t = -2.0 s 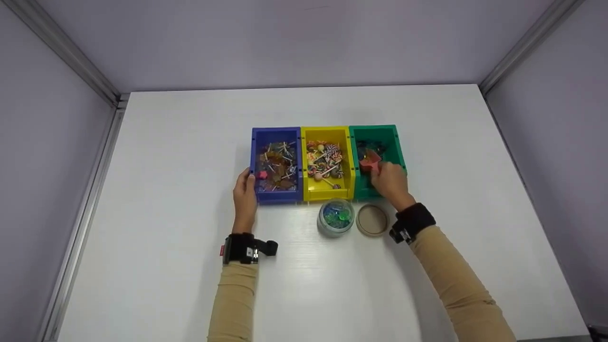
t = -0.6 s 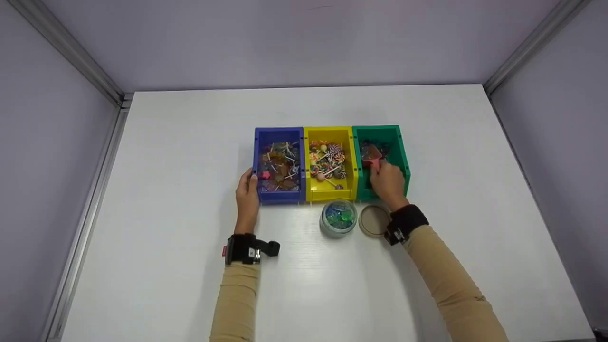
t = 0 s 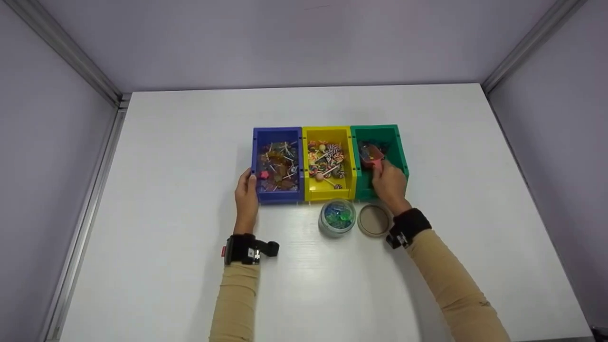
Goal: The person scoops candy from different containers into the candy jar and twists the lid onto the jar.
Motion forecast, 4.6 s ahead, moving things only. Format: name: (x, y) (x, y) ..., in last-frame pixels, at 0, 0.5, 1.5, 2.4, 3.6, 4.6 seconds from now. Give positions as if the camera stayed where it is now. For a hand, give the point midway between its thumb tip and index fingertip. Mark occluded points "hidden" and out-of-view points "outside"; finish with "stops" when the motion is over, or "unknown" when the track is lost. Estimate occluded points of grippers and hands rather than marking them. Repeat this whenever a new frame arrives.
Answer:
pink plastic scoop: (372, 157) (373, 158) (374, 158) (376, 162) (379, 170) (378, 180)
scoopful of blue, purple and yellow candies: hidden hidden (370, 156) (371, 160) (375, 168) (372, 178)
right hand: (376, 166) (377, 166) (381, 168) (384, 173) (390, 183) (390, 193)

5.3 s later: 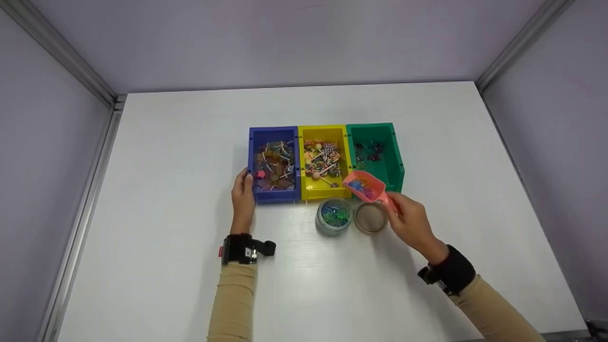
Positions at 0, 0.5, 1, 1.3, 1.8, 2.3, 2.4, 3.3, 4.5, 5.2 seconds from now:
pink plastic scoop: (367, 188) (359, 206) (358, 214) (358, 216) (357, 216) (356, 215) (356, 215) (362, 215) (351, 215) (363, 209)
scoopful of blue, purple and yellow candies: (361, 187) (354, 207) (353, 215) (353, 217) (351, 217) (351, 217) (351, 217) hidden hidden hidden
right hand: (381, 198) (377, 214) (376, 221) (375, 222) (373, 222) (371, 221) (371, 221) (378, 221) (365, 221) (378, 216)

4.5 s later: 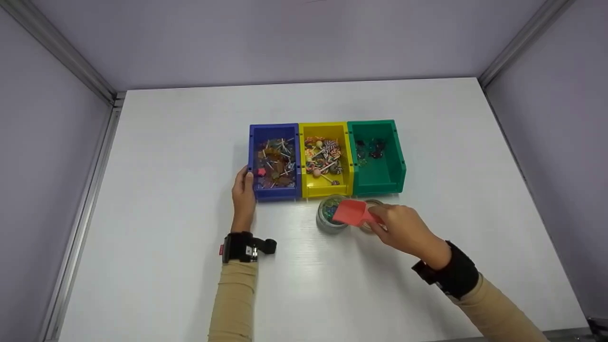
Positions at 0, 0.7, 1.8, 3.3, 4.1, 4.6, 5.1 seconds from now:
pink plastic scoop: (352, 213) (364, 207) (392, 187) (380, 174) (376, 170) (376, 165) (374, 162)
right hand: (367, 219) (379, 214) (408, 196) (391, 179) (387, 178) (386, 174) (385, 168)

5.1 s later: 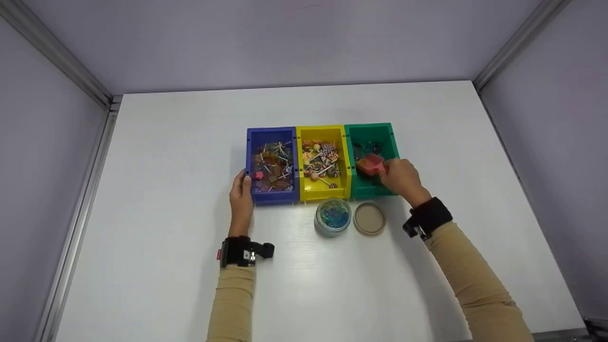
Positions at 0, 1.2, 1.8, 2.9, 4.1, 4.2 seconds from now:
pink plastic scoop: (371, 165) (366, 159) (365, 156) stops
right hand: (382, 171) (373, 166) (368, 166) (365, 163) (370, 163) (370, 163)

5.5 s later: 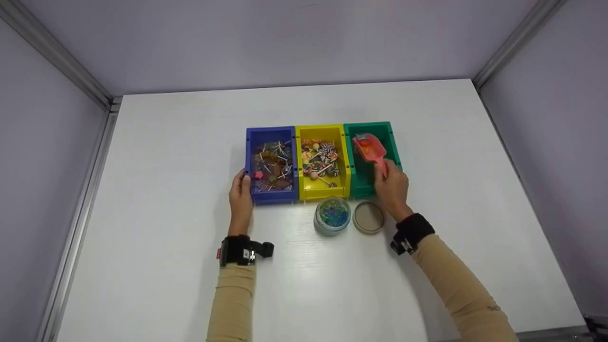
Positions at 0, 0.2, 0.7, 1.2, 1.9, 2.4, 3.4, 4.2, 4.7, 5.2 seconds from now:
pink plastic scoop: (371, 149) (372, 149) (373, 155) (374, 167) (374, 180) (374, 188) (365, 207) (358, 214) (354, 215) (350, 214)
scoopful of red and orange candies: (365, 144) (365, 143) (367, 151) (373, 169) (373, 182) (373, 190) (364, 210) (358, 216) (354, 217) (347, 218)
left hand: (248, 171) (248, 171) (248, 172) (248, 172) (248, 171) (246, 168) (326, 208) (334, 211) stops
right hand: (377, 162) (379, 164) (382, 172) (385, 182) (387, 193) (390, 200) (383, 216) (376, 220) (370, 218) (364, 216)

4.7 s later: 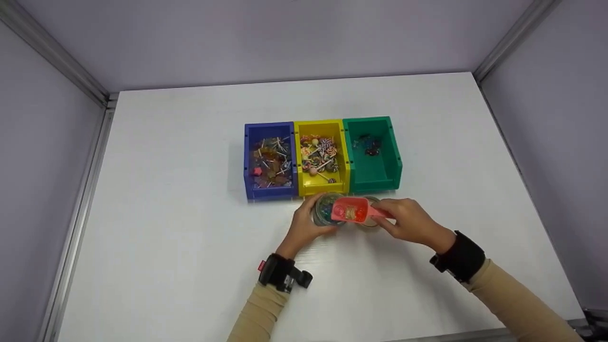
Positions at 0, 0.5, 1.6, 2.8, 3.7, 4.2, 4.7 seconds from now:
pink plastic scoop: (353, 211) (349, 210) (360, 206) (355, 205) (357, 211) (368, 205) (376, 199)
scoopful of red and orange candies: (353, 213) (347, 213) (344, 209) hidden hidden (335, 203) (335, 203)
right hand: (370, 214) (364, 212) (375, 209) (370, 208) (374, 213) (386, 210) (393, 204)

